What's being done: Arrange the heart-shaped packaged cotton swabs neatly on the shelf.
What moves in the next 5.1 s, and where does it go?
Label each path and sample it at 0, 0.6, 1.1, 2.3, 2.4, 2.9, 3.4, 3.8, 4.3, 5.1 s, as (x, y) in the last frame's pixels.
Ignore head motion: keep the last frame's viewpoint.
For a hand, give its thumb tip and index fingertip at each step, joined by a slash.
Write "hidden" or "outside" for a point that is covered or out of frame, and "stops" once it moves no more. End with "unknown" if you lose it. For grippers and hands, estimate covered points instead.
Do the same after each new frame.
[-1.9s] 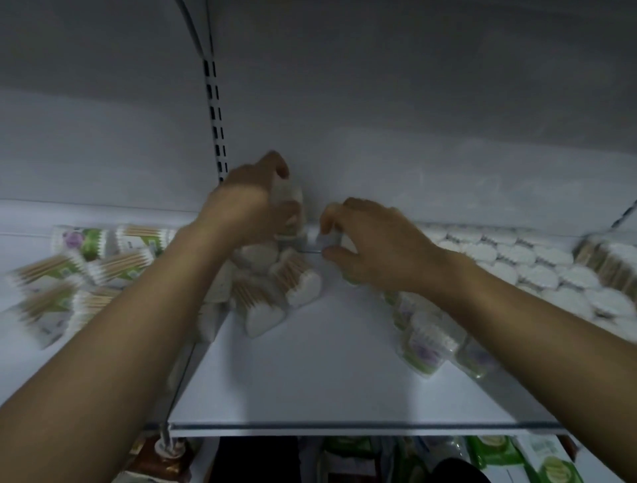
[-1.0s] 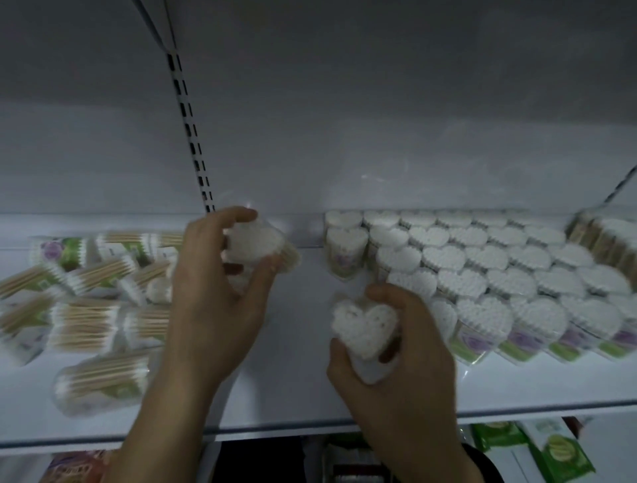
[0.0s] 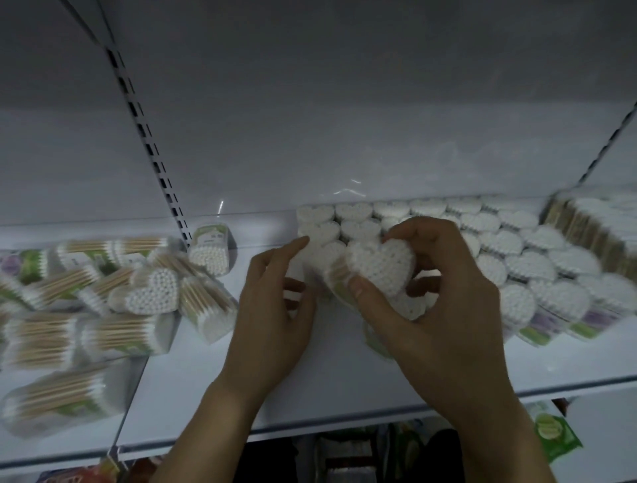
heart-shaped cotton swab pack: (373, 269) (330, 289) hidden (330, 286) stops
heart-shaped cotton swab pack: (66, 398) (66, 398) hidden (259, 335) (261, 328) (311, 339) (340, 323) (341, 321) (339, 329) (339, 329)
heart-shaped cotton swab pack: (208, 307) (208, 307) (208, 307) (369, 271) (396, 274) (415, 285) (413, 263) (411, 254) (287, 181) (265, 228)
heart-shaped cotton swab pack: (210, 249) (210, 249) (210, 249) (210, 249) (210, 249) (210, 249) (210, 249) (210, 249) (218, 240) (201, 225)
left hand: (310, 287)/(309, 240) (178, 302)/(191, 281) (67, 343)/(81, 323) (283, 358)/(255, 302) (288, 350)/(267, 293) (349, 382)/(326, 309) (340, 355)/(336, 324) (350, 352)/(342, 318) (221, 247)/(217, 224) (198, 218)/(191, 206)
right hand: (351, 279)/(390, 236) (302, 305)/(334, 267) (205, 312)/(220, 285) (379, 274)/(400, 240) (410, 271)/(416, 239) (387, 287)/(435, 257) (394, 266)/(438, 244) (392, 263)/(445, 242) (260, 194)/(279, 144) (258, 236)/(261, 202)

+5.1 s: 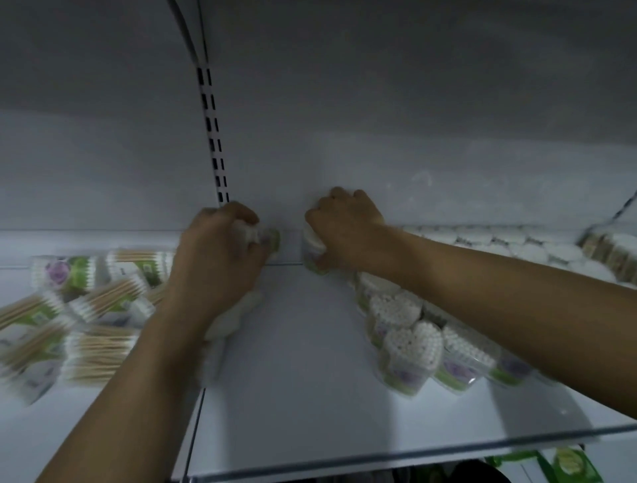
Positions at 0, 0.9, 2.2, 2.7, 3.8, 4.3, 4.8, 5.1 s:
heart-shaped cotton swab pack: (315, 247) (325, 237) stops
heart-shaped cotton swab pack: (257, 241) (114, 273) (335, 262) stops
heart-shaped cotton swab pack: hidden (209, 303) (370, 201) (364, 204) (343, 259) (336, 292) (337, 292) (339, 285)
heart-shaped cotton swab pack: (233, 286) (233, 286) (233, 286) (233, 286) (292, 347) (295, 346) (324, 361) (331, 363)
left hand: (266, 236)/(256, 223) (101, 282)/(72, 246) (320, 289)/(342, 261) (299, 249)/(304, 215) (275, 314)/(287, 329) (322, 355)/(280, 323) (299, 376)/(307, 328) (330, 407)/(325, 345)
right hand: (311, 255)/(314, 221) (231, 314)/(202, 290) (378, 185)/(383, 182) (384, 186)/(383, 193) (344, 260)/(358, 222) (333, 315)/(335, 274) (330, 301)/(337, 261) (378, 238)/(380, 228)

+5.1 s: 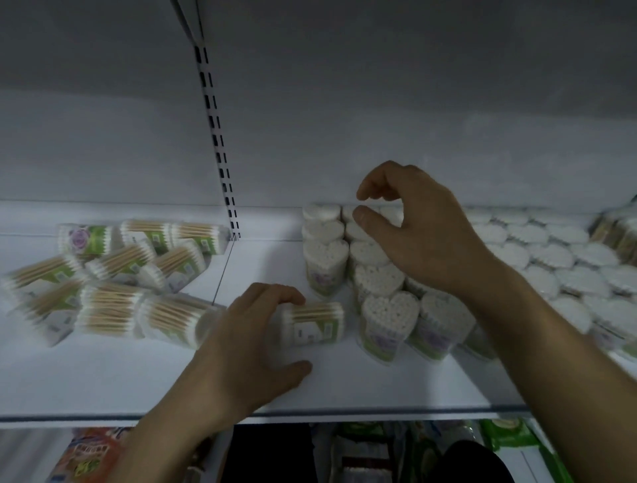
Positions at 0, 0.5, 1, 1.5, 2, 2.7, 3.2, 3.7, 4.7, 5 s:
heart-shaped cotton swab pack: (311, 325) (295, 297) (331, 290) (326, 284) stops
heart-shaped cotton swab pack: (177, 320) (177, 320) (177, 320) (177, 320) (175, 315) (299, 308) (329, 326) (317, 330) stops
heart-shaped cotton swab pack: (110, 310) (110, 310) (110, 310) (110, 310) (117, 316) (153, 324) (210, 306) (264, 258) (274, 217) (274, 217)
heart-shaped cotton swab pack: (121, 262) (121, 262) (121, 262) (121, 262) (121, 262) (121, 262) (121, 262) (121, 262) (109, 260) (115, 262)
heart-shaped cotton swab pack: (173, 268) (173, 268) (173, 268) (173, 268) (173, 268) (173, 268) (173, 268) (173, 268) (170, 267) (194, 272)
left hand: (308, 364)/(305, 308) (307, 311)/(291, 276) (336, 308)/(325, 269) (317, 313)/(293, 256) (92, 346)/(123, 286) (177, 346)/(141, 302) (238, 318)/(200, 286) (289, 274)/(256, 240) (96, 260)/(95, 225) (113, 277)/(112, 240)
right hand: (357, 208)/(359, 198) (393, 230)/(402, 212) (400, 241)/(407, 224) (362, 236)/(369, 219) (139, 335)/(142, 293) (275, 339)/(283, 287) (326, 352)/(320, 317) (340, 276)/(345, 253) (142, 262)/(139, 234) (165, 296)/(172, 257)

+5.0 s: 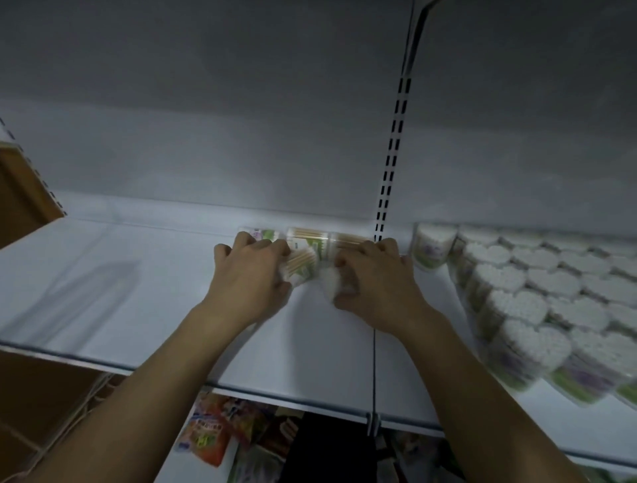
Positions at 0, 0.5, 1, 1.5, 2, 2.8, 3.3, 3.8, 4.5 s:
heart-shaped cotton swab pack: (298, 265) (401, 263) (450, 257) (461, 252) stops
heart-shaped cotton swab pack: (336, 279) (489, 246) (550, 249) (500, 258) (387, 270) (536, 256) (468, 303) (452, 311) hidden
heart-shaped cotton swab pack: (258, 300) (258, 300) (258, 300) (258, 300) (268, 297) (450, 281) (448, 272) stops
left hand: (293, 278)/(290, 245) (411, 275)/(401, 246) (446, 274)/(446, 250) (366, 270)/(357, 246) (276, 315)/(255, 282) (459, 302)/(441, 270) (427, 288)/(435, 264) (412, 284)/(438, 270) (292, 269)/(298, 250)
right hand: (334, 300)/(338, 264) (501, 241)/(515, 191) (578, 244)/(581, 212) (534, 255)/(543, 232) (386, 264)/(403, 247) (532, 248)/(574, 233) (460, 325)/(478, 287) (454, 334)/(465, 298) (361, 256)/(365, 228)

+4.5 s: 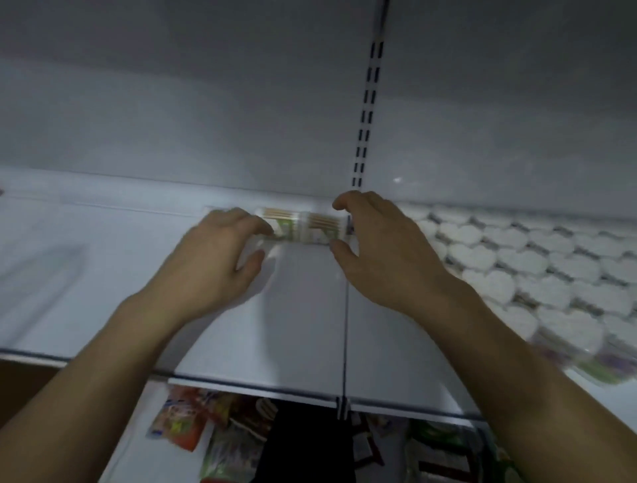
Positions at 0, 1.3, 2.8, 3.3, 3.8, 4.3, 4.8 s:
heart-shaped cotton swab pack: (324, 229) (523, 233) (387, 195) (358, 212) (361, 211) (364, 209) (367, 208)
heart-shaped cotton swab pack: (282, 224) (282, 224) (309, 225) (302, 238) (214, 232) (175, 268) (350, 239)
heart-shaped cotton swab pack: (227, 223) (227, 223) (227, 223) (227, 223) (229, 215) (232, 206) (411, 175)
left hand: (260, 252)/(267, 231) (457, 365)/(428, 327) (313, 241)/(311, 204) (296, 255)/(306, 222) (229, 257)/(225, 214) (183, 281)/(172, 237) (359, 261)/(348, 225)
right hand: (332, 237)/(337, 207) (551, 222)/(555, 201) (371, 206)/(385, 173) (352, 221)/(359, 191) (274, 209)/(274, 186) (227, 220)/(229, 189) (392, 153)/(402, 149)

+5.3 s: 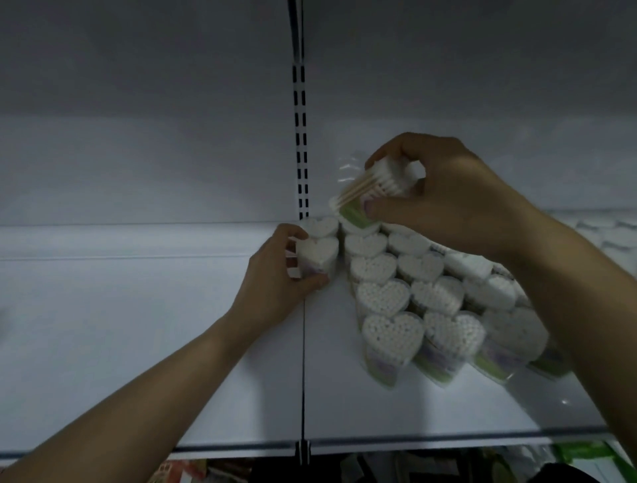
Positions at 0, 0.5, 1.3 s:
heart-shaped cotton swab pack: (370, 195) (352, 203) (319, 281)
left hand: (327, 278)/(307, 241) (335, 280)/(311, 233) (290, 266)/(297, 259)
right hand: (363, 202)/(369, 174) (346, 203)/(364, 172) (300, 288)/(327, 247)

